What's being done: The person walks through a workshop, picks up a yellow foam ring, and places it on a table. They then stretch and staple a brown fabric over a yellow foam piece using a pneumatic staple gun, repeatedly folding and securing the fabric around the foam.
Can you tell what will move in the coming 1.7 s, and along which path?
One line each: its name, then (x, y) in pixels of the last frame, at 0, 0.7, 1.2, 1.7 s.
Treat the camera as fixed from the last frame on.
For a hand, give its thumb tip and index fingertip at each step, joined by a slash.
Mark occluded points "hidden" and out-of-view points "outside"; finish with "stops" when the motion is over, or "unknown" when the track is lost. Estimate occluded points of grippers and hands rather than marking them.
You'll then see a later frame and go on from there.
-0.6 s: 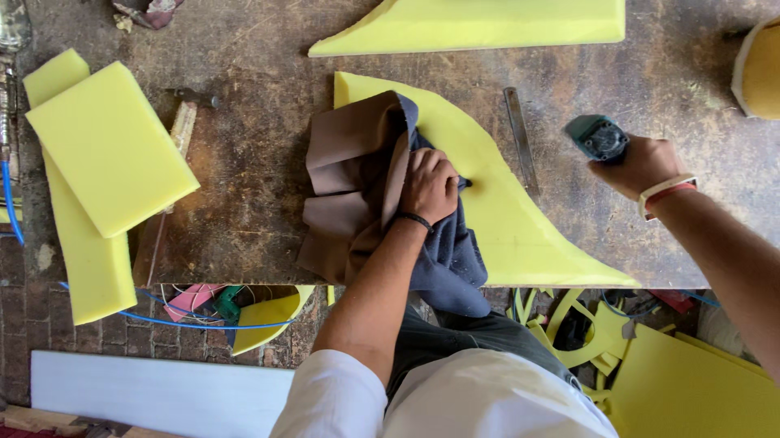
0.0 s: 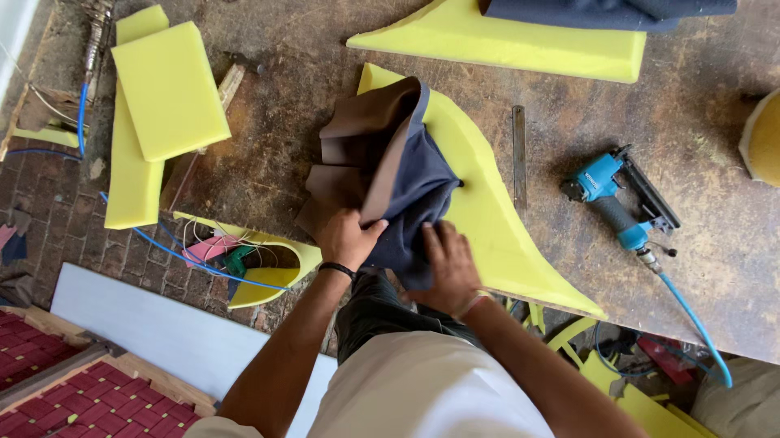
brown fabric with blue backing: (384, 176) (459, 159) (462, 166) (462, 175)
left hand: (388, 220)/(363, 208) (421, 280)/(418, 225) (406, 248)/(406, 243) (423, 213)/(427, 191)
right hand: (414, 293)/(436, 227) (709, 166)/(716, 138) (505, 252)/(487, 238) (463, 141)/(515, 87)

